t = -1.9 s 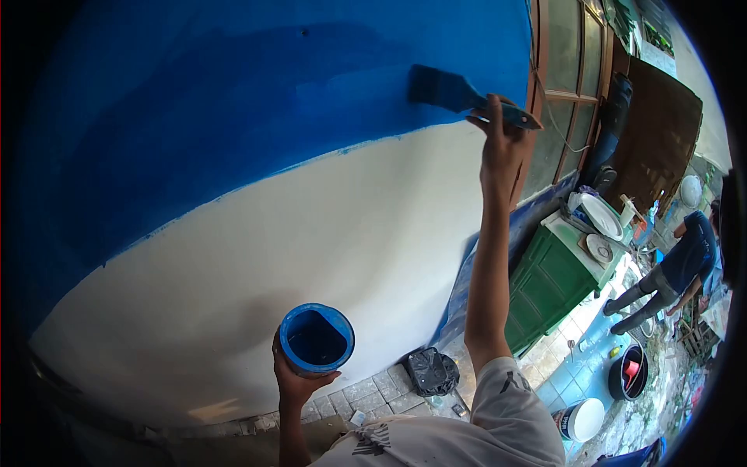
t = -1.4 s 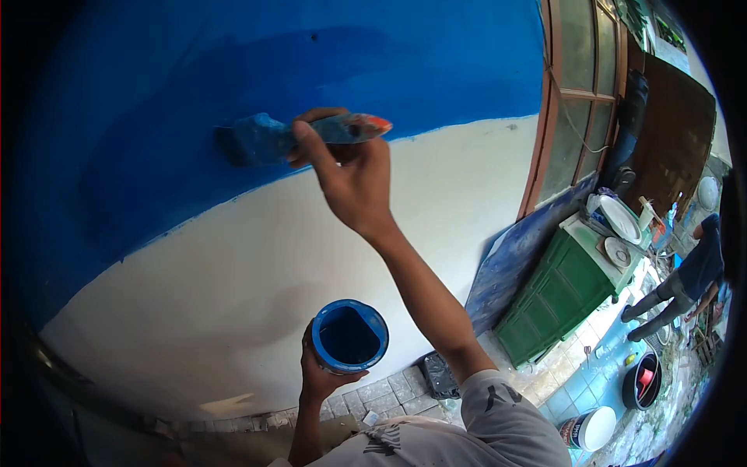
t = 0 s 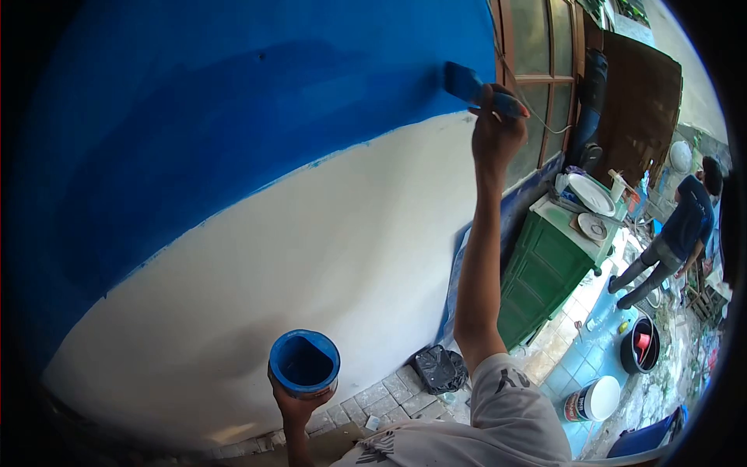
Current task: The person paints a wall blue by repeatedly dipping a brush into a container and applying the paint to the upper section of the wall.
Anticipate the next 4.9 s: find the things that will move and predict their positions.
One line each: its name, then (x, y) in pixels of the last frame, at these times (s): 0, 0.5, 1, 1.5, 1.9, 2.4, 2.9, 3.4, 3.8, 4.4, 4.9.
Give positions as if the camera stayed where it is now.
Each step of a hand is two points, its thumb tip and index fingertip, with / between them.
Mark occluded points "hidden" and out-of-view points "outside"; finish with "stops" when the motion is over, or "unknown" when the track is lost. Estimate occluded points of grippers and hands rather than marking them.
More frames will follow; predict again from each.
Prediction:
blue paintbrush: (479, 91) (282, 143) (274, 163) (292, 145) (227, 130) (300, 94) (411, 67) (131, 196) (264, 104) (204, 136) (91, 231)
can of blue paint: (305, 364) (333, 356) (305, 367) (286, 375) (277, 377) (283, 377) (315, 370) (304, 367) (280, 378) (251, 386) (252, 377)
left hand: (332, 393)/(280, 360) (358, 387)/(303, 348) (330, 394)/(274, 361) (311, 402)/(257, 368) (307, 404)/(257, 369) (312, 403)/(264, 373) (341, 396)/(297, 367) (332, 393)/(284, 364) (311, 403)/(262, 375) (279, 409)/(232, 383) (280, 402)/(232, 376)
right hand: (484, 87)/(489, 85) (294, 136)/(297, 137) (286, 161)/(290, 155) (305, 142)/(311, 135) (228, 126)/(239, 117) (299, 112)/(298, 93) (427, 60)/(428, 58) (142, 237)/(124, 221) (264, 93)/(272, 91) (212, 124)/(221, 122) (95, 236)/(90, 233)

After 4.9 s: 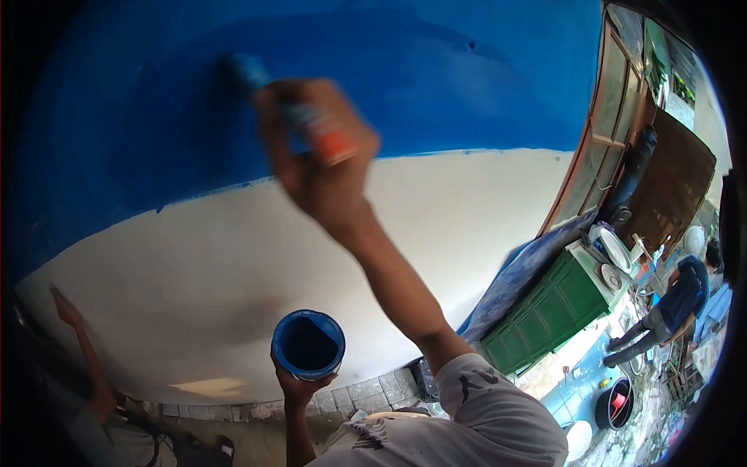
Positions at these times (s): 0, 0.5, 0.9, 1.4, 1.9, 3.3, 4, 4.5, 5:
blue paintbrush: (271, 96) (384, 86) (220, 106) (547, 118) (476, 109) (528, 129) (591, 126) (594, 114) (582, 111)
can of blue paint: (308, 346) (292, 354) (300, 352) (295, 352) (370, 334) (443, 314) (451, 314) (446, 324) (450, 322)
left hand: (335, 377)/(283, 341) (318, 382)/(268, 349) (326, 382)/(277, 350) (321, 379)/(271, 345) (394, 363)/(346, 326) (466, 340)/(425, 311) (470, 339)/(433, 313) (469, 347)/(430, 322) (469, 345)/(434, 320)
right hand: (266, 105)/(273, 96) (386, 96)/(394, 84) (214, 118)/(220, 105) (562, 116)/(559, 117) (469, 116)/(480, 113) (517, 158)/(537, 140) (597, 130)/(593, 123) (604, 116)/(600, 110) (586, 113)/(586, 110)

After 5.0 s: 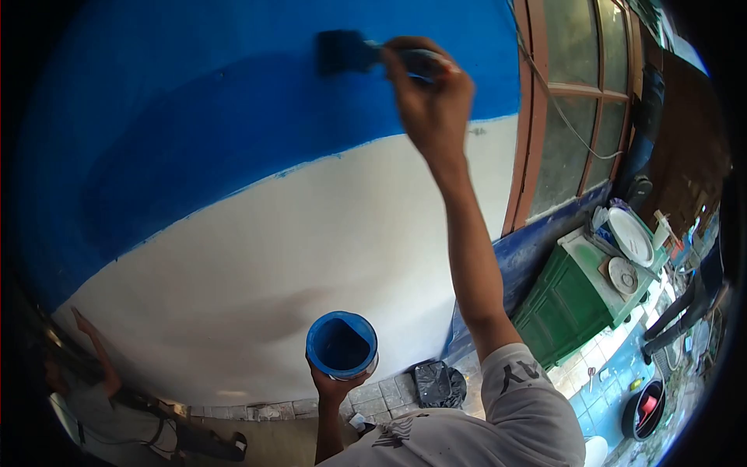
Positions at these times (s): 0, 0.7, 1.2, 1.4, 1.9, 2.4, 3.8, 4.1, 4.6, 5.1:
blue paintbrush: (376, 55) (407, 50) (473, 69) (356, 79) (485, 71) (456, 58) (474, 84) (374, 115) (545, 83) (481, 71)
can of blue paint: (342, 347) (347, 345) (345, 348) (346, 346) (338, 354) (362, 349) (357, 346) (363, 346) (351, 357) (375, 347)
left hand: (368, 373)/(321, 343) (371, 373)/(329, 341) (368, 376)/(327, 343) (368, 374)/(328, 340) (365, 385)/(320, 350) (384, 381)/(339, 343) (381, 377)/(336, 343) (385, 376)/(347, 342) (376, 387)/(334, 352) (394, 381)/(359, 340)
right hand: (386, 52)/(388, 48) (418, 45)/(417, 41) (491, 64)/(486, 62) (360, 72)/(363, 72) (502, 71)/(504, 62) (473, 49)/(468, 43) (483, 78)/(483, 75) (391, 113)/(393, 109) (552, 83)/(551, 77) (491, 69)/(492, 62)

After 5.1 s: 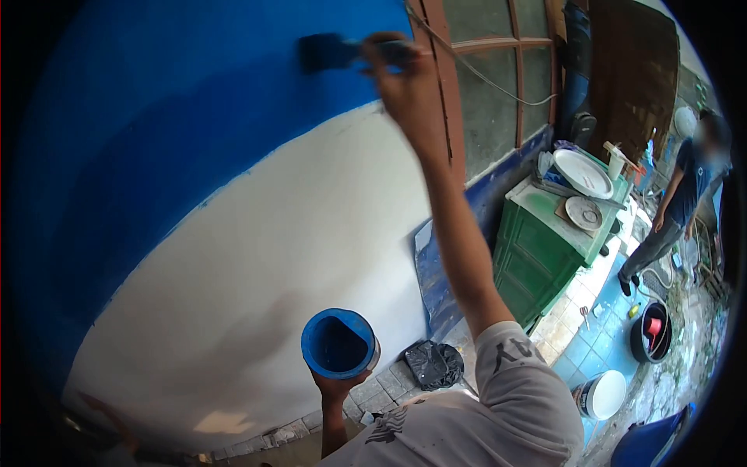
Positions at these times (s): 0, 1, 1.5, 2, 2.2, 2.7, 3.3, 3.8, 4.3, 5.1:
blue paintbrush: (353, 51) (458, 342) (441, 329) (320, 385) (285, 404) (91, 332) hidden (37, 273) (89, 214) (124, 297)
can of blue paint: (340, 344) (361, 355) (318, 391) (243, 453) (237, 466) outside outside outside outside outside
left hand: (369, 373)/(323, 341) (385, 386)/(332, 347) (345, 419)/(291, 382) outside/(228, 452) outside/(224, 465) outside outside outside outside outside
right hand: (362, 46)/(363, 39) (477, 341)/(473, 343) (460, 328)/(459, 331) (341, 378)/(338, 384) (298, 395)/(299, 398) (92, 331)/(96, 325) unknown

